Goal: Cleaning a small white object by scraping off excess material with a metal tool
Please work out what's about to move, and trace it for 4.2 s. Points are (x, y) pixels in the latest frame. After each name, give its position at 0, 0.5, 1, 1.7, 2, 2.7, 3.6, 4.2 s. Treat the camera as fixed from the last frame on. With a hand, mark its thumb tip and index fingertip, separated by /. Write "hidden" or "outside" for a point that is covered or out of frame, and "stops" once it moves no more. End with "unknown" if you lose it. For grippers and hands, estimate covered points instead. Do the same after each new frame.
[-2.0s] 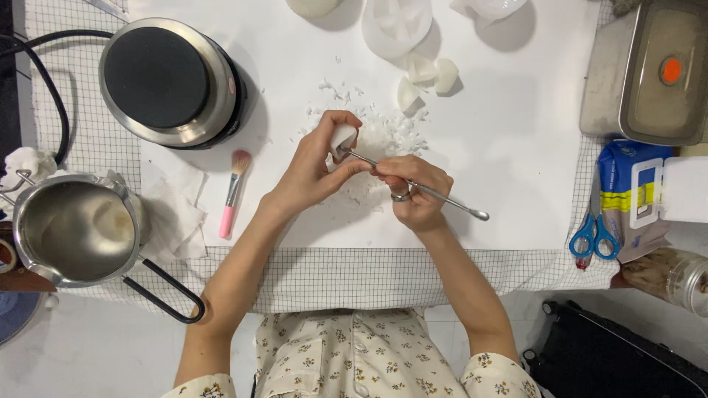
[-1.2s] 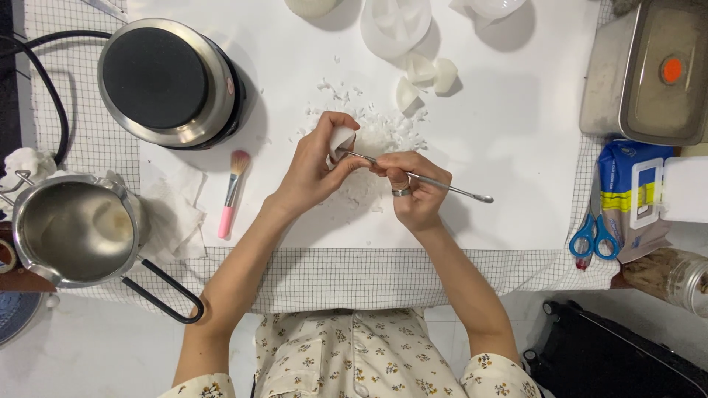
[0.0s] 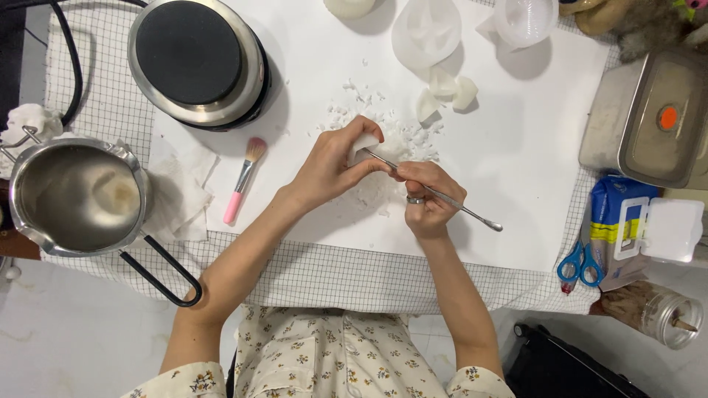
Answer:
small hollow white wax piece: (364, 146) (364, 149) (361, 148) (352, 154) (353, 145) (342, 127) (365, 140) (362, 139)
double-ended metal carving tool: (430, 189) (435, 190) (432, 184) (427, 197) (424, 200) (443, 200) (432, 189) (429, 188)
left hand: (390, 168)/(381, 141) (392, 170)/(380, 142) (391, 166)/(378, 145) (391, 173)/(370, 160) (388, 176)/(374, 142) (374, 139)/(365, 113) (392, 165)/(390, 117) (389, 167)/(386, 125)
right hand: (406, 182)/(397, 175) (408, 182)/(401, 174) (409, 177)/(402, 172) (399, 189)/(394, 180) (404, 198)/(397, 184) (430, 190)/(418, 186) (412, 183)/(403, 178) (405, 182)/(399, 177)

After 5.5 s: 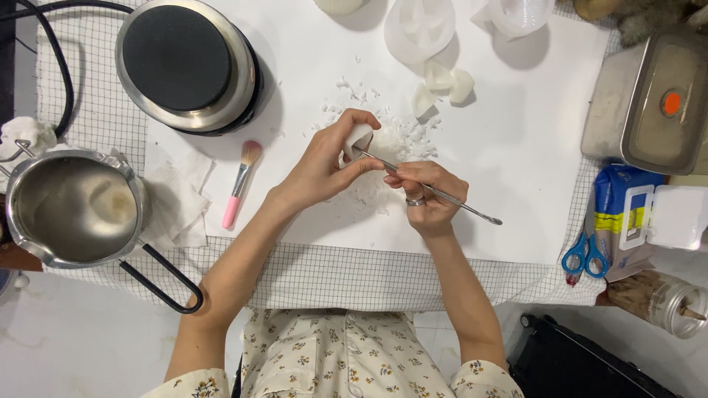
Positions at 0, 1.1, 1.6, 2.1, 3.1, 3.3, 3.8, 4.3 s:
small hollow white wax piece: (358, 140) (357, 145) (354, 143) (353, 144) (351, 144) (351, 152) (350, 152) (345, 155)
left hand: (385, 166)/(378, 128) (385, 162)/(375, 140) (385, 161)/(374, 134) (382, 165)/(374, 139) (382, 162)/(375, 134) (381, 166)/(376, 153) (382, 168)/(378, 159) (374, 176)/(367, 169)
right hand: (402, 181)/(396, 176) (397, 185)/(393, 178) (395, 184)/(393, 178) (397, 185)/(391, 178) (400, 173)/(394, 172) (401, 177)/(395, 175) (396, 180)/(393, 180) (388, 182)/(388, 189)

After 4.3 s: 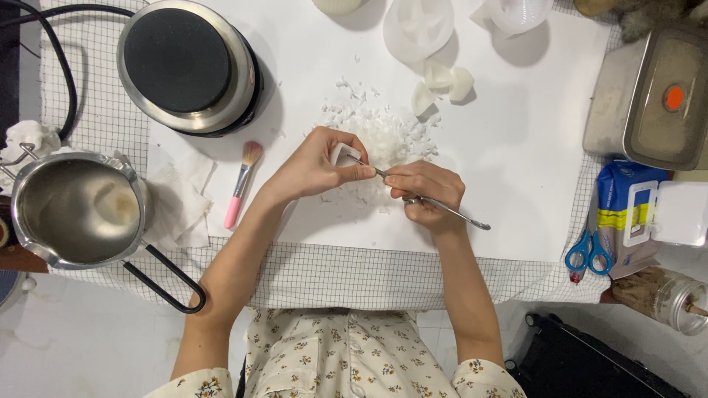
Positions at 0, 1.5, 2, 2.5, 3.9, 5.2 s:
small hollow white wax piece: (345, 154) (332, 125) (336, 134) (342, 139) (343, 137) (342, 131)
double-ended metal carving tool: (417, 192) (417, 193) (424, 195) (434, 189) (422, 157) (396, 179)
left hand: (374, 175)/(367, 168) (367, 140)/(359, 112) (374, 148)/(366, 127) (365, 146)/(365, 134) (365, 144)/(370, 124) (376, 143)/(368, 119)
right hand: (388, 180)/(388, 187) (402, 185)/(394, 183) (409, 189)/(399, 184) (426, 184)/(412, 178) (427, 181)/(400, 169) (389, 174)/(372, 156)

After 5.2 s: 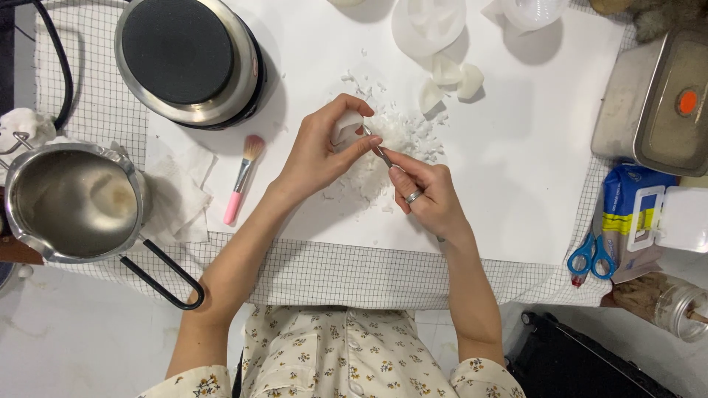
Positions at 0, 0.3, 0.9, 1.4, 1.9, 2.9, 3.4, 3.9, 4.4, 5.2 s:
small hollow white wax piece: (347, 127) (348, 133) (349, 139) (352, 136) (341, 123) (354, 115) (358, 127) (358, 152) (360, 146) (360, 145)
double-ended metal carving tool: (400, 178) (400, 180) (398, 181) (399, 181) (412, 173) (401, 174) (398, 178) (496, 165) (442, 176) (424, 191)
left hand: (382, 141)/(374, 115) (378, 141)/(374, 122) (369, 139)/(372, 135) (373, 153)/(372, 129) (360, 136)/(353, 95) (377, 141)/(371, 91) (381, 157)/(378, 111) (386, 165)/(381, 149) (393, 175)/(389, 136) (391, 168)/(376, 143)
right hand: (394, 172)/(377, 154) (391, 171)/(377, 155) (385, 174)/(372, 161) (389, 173)/(371, 149) (410, 168)/(392, 137) (400, 174)/(385, 147) (394, 174)/(378, 150) (511, 166)/(476, 169) (445, 184)/(430, 177) (413, 202)/(408, 187)

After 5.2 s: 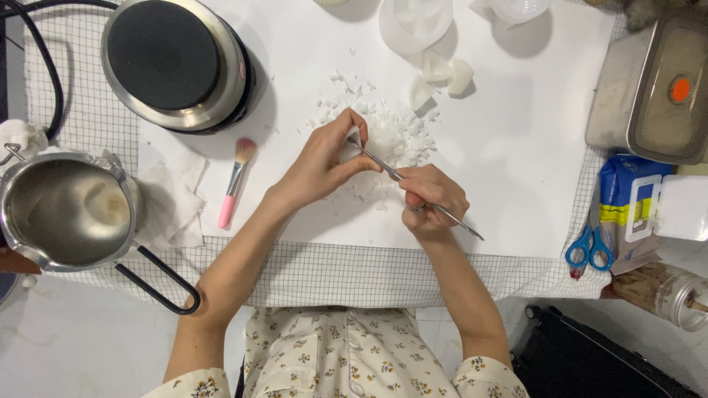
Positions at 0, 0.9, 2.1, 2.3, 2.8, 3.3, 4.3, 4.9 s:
left hand: (382, 167)/(366, 142) (381, 165)/(359, 132) (383, 166)/(371, 145) (381, 169)/(369, 149) (386, 170)/(366, 127) (383, 164)/(357, 136) stops
right hand: (405, 200)/(401, 185) (406, 205)/(402, 191) (411, 192)/(404, 178) (409, 193)/(402, 179) (413, 194)/(404, 181) (402, 196)/(396, 182) (421, 196)/(411, 181) (415, 201)/(406, 184)

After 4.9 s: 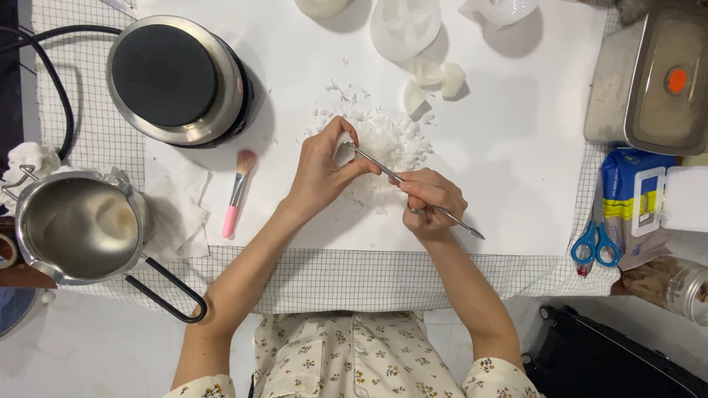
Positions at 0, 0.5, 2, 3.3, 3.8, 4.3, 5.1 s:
small hollow white wax piece: (344, 151) (346, 152) (341, 151) (332, 166) (329, 152) (319, 139) (335, 133)
double-ended metal carving tool: (417, 191) (415, 190) (412, 193) (404, 190) (443, 174) (420, 204) (448, 162)
left hand: (383, 171)/(353, 148) (383, 169)/(359, 149) (379, 172)/(360, 147) (375, 172)/(346, 177) (371, 168)/(356, 140) (353, 127)/(348, 123) (355, 137)/(362, 123)
right hand: (410, 204)/(402, 188) (410, 202)/(400, 187) (404, 206)/(394, 191) (409, 202)/(388, 196) (465, 182)/(438, 179) (407, 219)/(408, 202) (442, 166)/(433, 141)

